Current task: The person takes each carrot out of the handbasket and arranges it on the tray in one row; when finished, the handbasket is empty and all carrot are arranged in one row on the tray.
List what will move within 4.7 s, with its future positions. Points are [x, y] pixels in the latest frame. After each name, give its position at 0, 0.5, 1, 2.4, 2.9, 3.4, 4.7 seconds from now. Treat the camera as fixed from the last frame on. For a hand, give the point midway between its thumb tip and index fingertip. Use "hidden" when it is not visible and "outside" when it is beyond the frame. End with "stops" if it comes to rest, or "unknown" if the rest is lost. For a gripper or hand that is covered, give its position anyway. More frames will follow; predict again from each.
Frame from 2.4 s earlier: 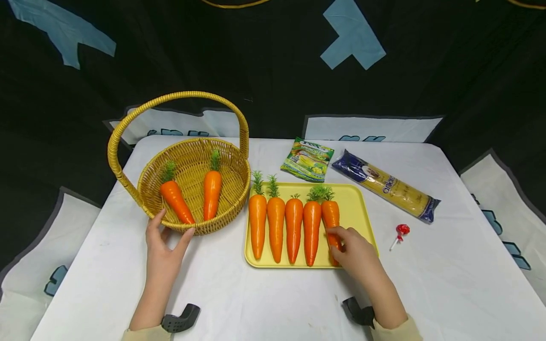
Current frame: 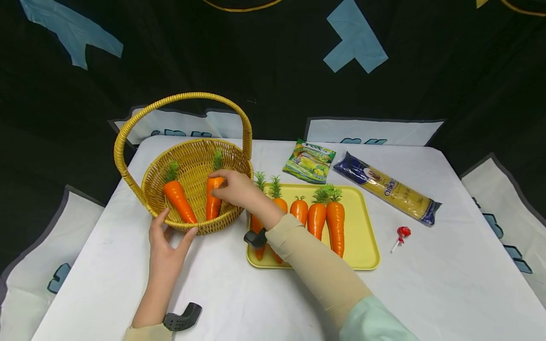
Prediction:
orange toy carrot: [214, 196] [207, 196] [203, 194] [207, 174] [235, 180] [291, 203] [351, 232]
right hand: [204, 184] [196, 190] [189, 196] [196, 175] [225, 184] [281, 207] [339, 231]

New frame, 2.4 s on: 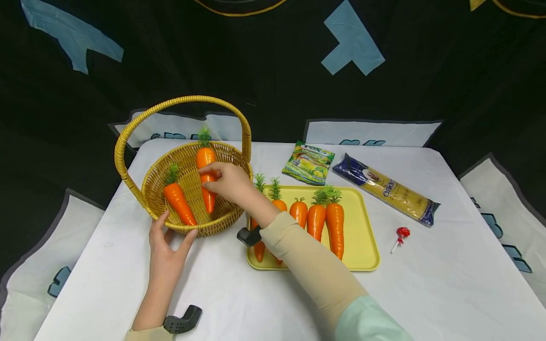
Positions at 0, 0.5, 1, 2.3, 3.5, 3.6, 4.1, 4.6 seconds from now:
orange toy carrot: [207, 176] [235, 181] [291, 204] [351, 232] stops
right hand: [196, 178] [225, 186] [281, 209] [339, 232] [306, 209] [293, 204] [233, 194] [203, 194]

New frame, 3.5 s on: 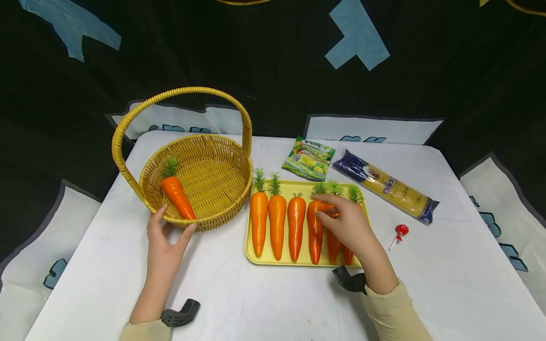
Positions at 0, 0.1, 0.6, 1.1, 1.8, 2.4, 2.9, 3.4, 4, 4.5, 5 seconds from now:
orange toy carrot: [177, 196] [177, 196] [177, 196] [177, 196] [177, 196] [176, 195] [176, 196] [176, 195] [183, 182] [207, 171] [250, 187]
right hand: [306, 205] [293, 200] [232, 189] [202, 189] [183, 196] [172, 205] [169, 212] [171, 213] [177, 196] [200, 190] [243, 207]

